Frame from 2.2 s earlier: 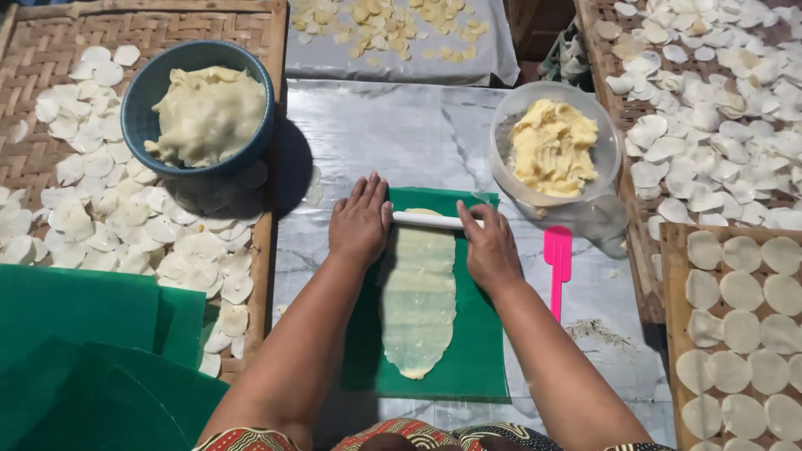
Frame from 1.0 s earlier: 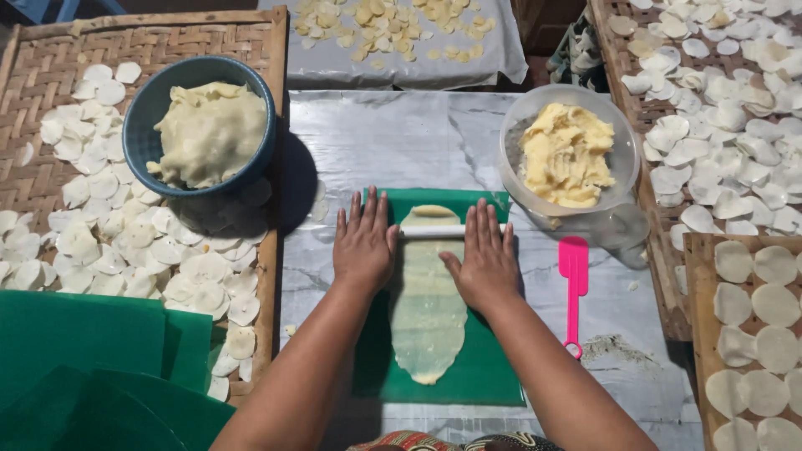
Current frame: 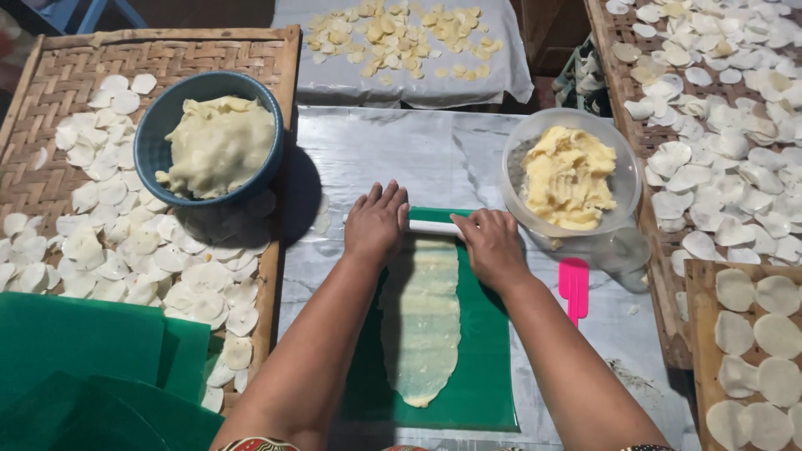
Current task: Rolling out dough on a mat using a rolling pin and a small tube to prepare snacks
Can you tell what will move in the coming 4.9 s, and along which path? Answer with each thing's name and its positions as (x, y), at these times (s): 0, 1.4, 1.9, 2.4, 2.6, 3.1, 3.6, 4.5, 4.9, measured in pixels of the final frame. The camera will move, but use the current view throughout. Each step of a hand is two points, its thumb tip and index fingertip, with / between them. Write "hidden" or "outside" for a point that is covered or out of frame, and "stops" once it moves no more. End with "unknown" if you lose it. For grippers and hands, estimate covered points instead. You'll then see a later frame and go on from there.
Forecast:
white tube rolling pin: (432, 227) (434, 206) (436, 202) (433, 279) (428, 261) (426, 242) (429, 220) (435, 307) (433, 348)
long thin dough sheet: (421, 316) (423, 307) (421, 321) (429, 320) (429, 318) (427, 307) (431, 310) (428, 313) (432, 301)
left hand: (408, 207)/(404, 190) (452, 404)/(436, 339) (441, 417)/(432, 347) (404, 285)/(388, 249) (403, 232)/(381, 201) (401, 244)/(387, 211) (400, 164)/(381, 142) (383, 325)/(390, 309) (412, 349)/(400, 310)
right hand: (460, 234)/(452, 218) (426, 178)/(432, 145) (480, 222)/(472, 210) (450, 299)/(469, 261) (444, 248)/(462, 217) (443, 247)/(464, 209) (441, 177)/(459, 150) (482, 332)/(469, 313) (452, 352)/(458, 313)

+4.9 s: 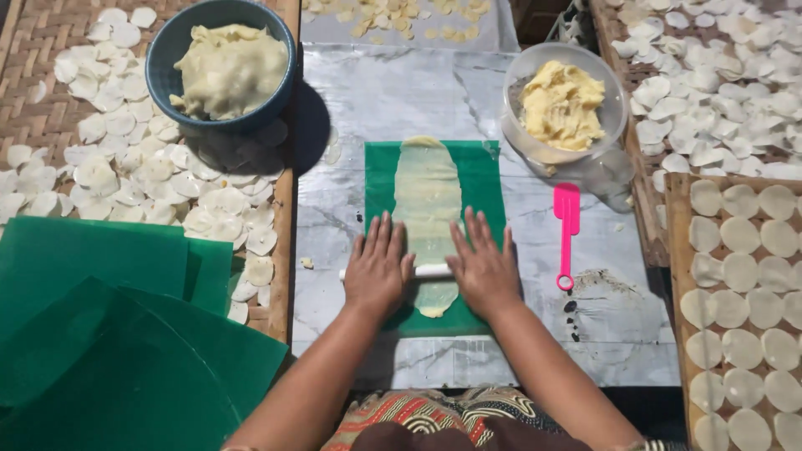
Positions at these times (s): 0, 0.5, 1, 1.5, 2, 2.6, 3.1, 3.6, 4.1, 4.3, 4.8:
white tube rolling pin: (429, 271) (511, 268) (566, 246) (609, 232) stops
pink spatula: (566, 227) (566, 227) (566, 227) (566, 227) (566, 227) (566, 227) (566, 227) (566, 227) (566, 227) (566, 227) (571, 211)
long thin dough sheet: (427, 225) (463, 153) stops
small yellow dough piece: hidden hidden hidden hidden hidden (560, 75) (615, 59) (579, 126) (502, 219) (473, 227) (459, 217)
left hand: (412, 254)/(400, 224) (432, 322)/(429, 281) (425, 284)/(416, 239) (544, 165)/(526, 106) (552, 133)/(527, 75) (556, 113)/(537, 81) (558, 115)/(533, 88) (533, 84)/(550, 78) (490, 195)/(499, 183) (446, 196)/(464, 187) (483, 198)/(465, 200)
right hand: (448, 257)/(452, 225) (532, 310)/(541, 305) (569, 285)/(589, 281) (554, 109)/(559, 97) (515, 92)/(529, 89) (549, 88)/(552, 80) (622, 51)/(617, 49) (597, 130)/(582, 121) (510, 191)/(509, 173) (501, 218)/(490, 197) (559, 255)/(561, 239)

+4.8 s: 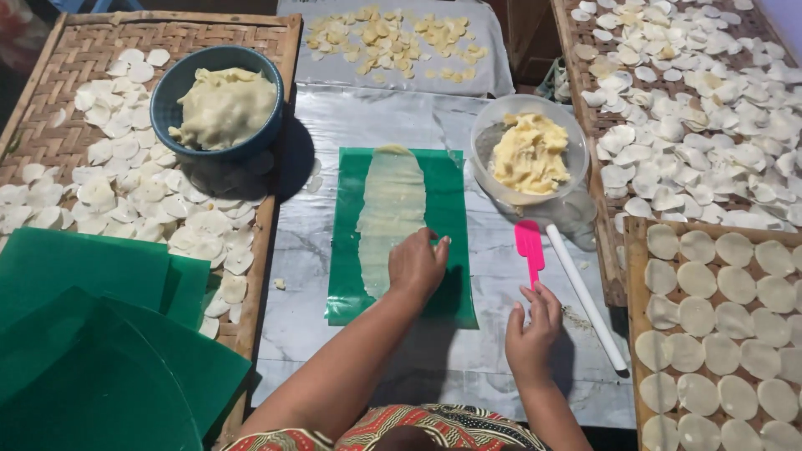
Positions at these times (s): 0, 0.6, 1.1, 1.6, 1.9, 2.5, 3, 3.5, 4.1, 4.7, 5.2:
white tube rolling pin: (585, 296) (585, 296) (577, 274) (516, 284) (461, 265) (442, 287) (437, 261) (435, 256) (436, 261) (429, 284) (424, 283)
left hand: (448, 243)/(432, 243) (472, 245)/(439, 210) (388, 238)/(379, 218) (354, 250)/(334, 219) (412, 236)/(401, 213) (407, 272)/(395, 241) (405, 241)/(394, 220) (402, 235)/(388, 211) (399, 241)/(387, 212) (394, 271)/(385, 239) (391, 270)/(374, 234)
right hand: (517, 305)/(519, 289) (537, 308)/(547, 297) (565, 253)/(569, 240) (499, 284)/(493, 258) (425, 267)/(423, 249) (455, 290)/(474, 257) (465, 268)/(454, 245) (448, 264)/(463, 231) (457, 270)/(453, 251) (442, 298)/(465, 263) (447, 278)/(469, 254)

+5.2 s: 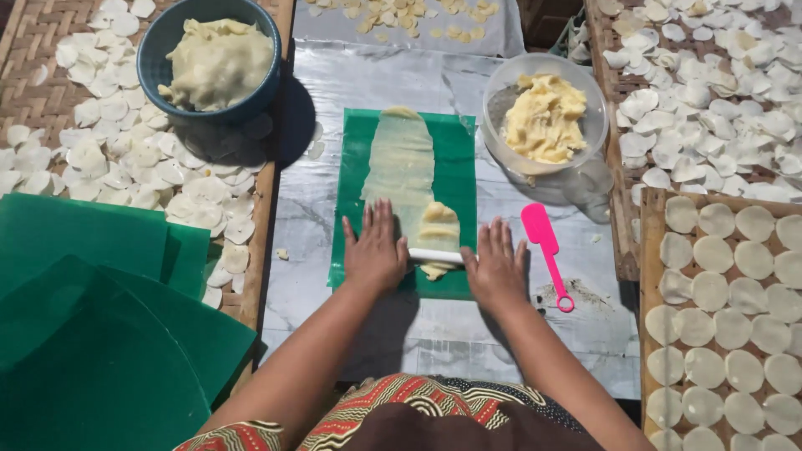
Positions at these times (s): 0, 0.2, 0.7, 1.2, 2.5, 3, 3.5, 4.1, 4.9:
white tube rolling pin: (439, 256) (438, 259) (437, 273) (445, 261) (437, 245) (439, 219) (438, 210) (424, 240) (420, 239)
small yellow dough piece: (437, 238) (438, 237) (442, 248) (437, 251) (443, 228) (430, 257) (433, 242) (423, 256) (422, 255)
left hand: (405, 242)/(387, 204) (404, 216)/(382, 182) (408, 249)/(390, 214) (417, 253)/(408, 217) (390, 273)/(357, 236) (375, 266)/(350, 235) (367, 263)/(345, 230) (348, 266)/(322, 240) (389, 221)/(379, 194)
right hand: (462, 250)/(484, 227) (468, 224)/(489, 200) (464, 253)/(486, 221) (478, 277)/(466, 253) (402, 262)/(411, 223) (395, 194)/(413, 157) (444, 211)/(474, 187) (466, 251)/(461, 234) (448, 233)/(474, 210)

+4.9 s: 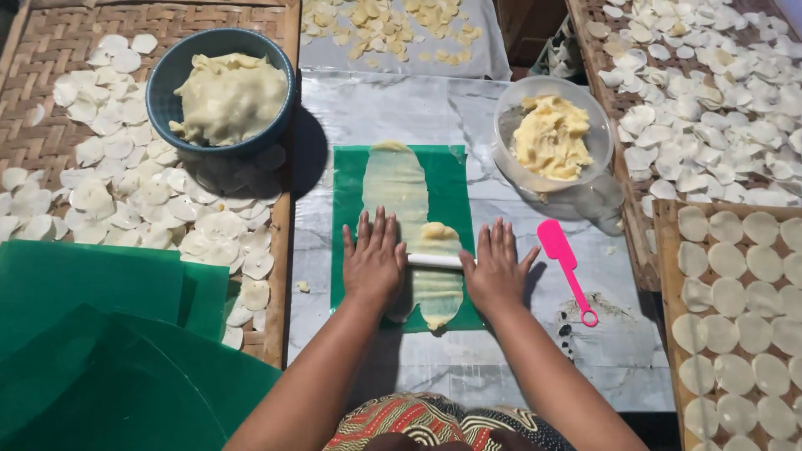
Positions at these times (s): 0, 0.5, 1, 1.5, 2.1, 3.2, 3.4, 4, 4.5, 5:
white tube rolling pin: (435, 261) (440, 262) (437, 219) (429, 228) (434, 218) (428, 215) (427, 195) (429, 189) (429, 164) (423, 153)
small yellow dough piece: (437, 276) (438, 274) (435, 258) (425, 260) (420, 263) (431, 237) (425, 249) (430, 245) (434, 232) (438, 230)
left hand: (405, 245)/(391, 217) (404, 250)/(389, 217) (402, 200)/(389, 174) (424, 302)/(399, 259) (424, 303)/(388, 262) (383, 291)/(357, 259) stops
right hand: (462, 253)/(485, 228) (462, 274)/(467, 249) (455, 227)/(472, 195) (423, 241)/(442, 200) (412, 228)/(411, 197) (396, 242)/(418, 198) (395, 187)/(417, 153) (418, 193)/(442, 162) (435, 159)/(448, 135) (462, 170)/(451, 155)

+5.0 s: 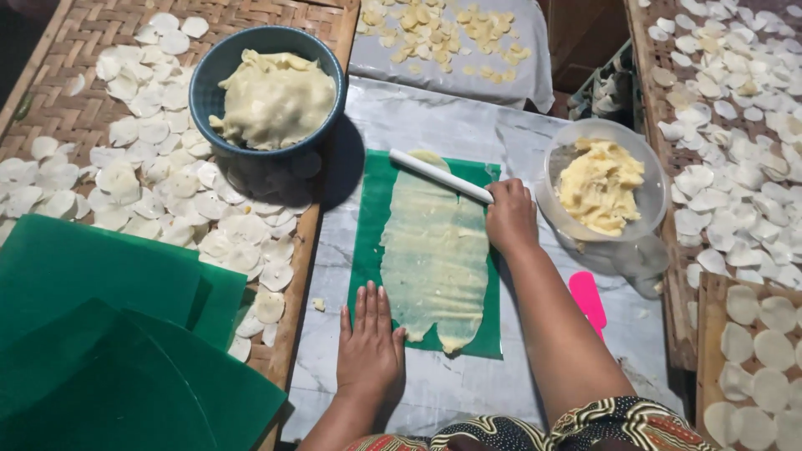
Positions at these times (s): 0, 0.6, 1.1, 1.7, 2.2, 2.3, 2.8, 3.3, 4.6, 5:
white tube rolling pin: (459, 184) (450, 298) (448, 324) (452, 364) (454, 389) (458, 383) (455, 350) (463, 329) (437, 331) (435, 382)
small yellow dough piece: (465, 273) (471, 270) (474, 279) (475, 296) (476, 296) (476, 296) (476, 296) (476, 296) (472, 280) (474, 298)
left hand: (401, 330)/(379, 291) (420, 260)/(402, 219) (411, 269)/(389, 231) (407, 359)/(395, 317) (375, 383)/(392, 353) (392, 358)/(405, 336) (407, 355)/(415, 334) (406, 334)/(408, 322) (414, 300)/(399, 262) (379, 380)/(395, 351)
right hand: (497, 208)/(488, 191) (487, 272)/(498, 245) (494, 278)/(515, 256) (490, 367)/(509, 332) (514, 412)/(513, 391) (510, 399)/(506, 380) (442, 408)/(445, 391) (442, 394)/(436, 378) (461, 305)/(486, 275) (486, 410)/(475, 378)

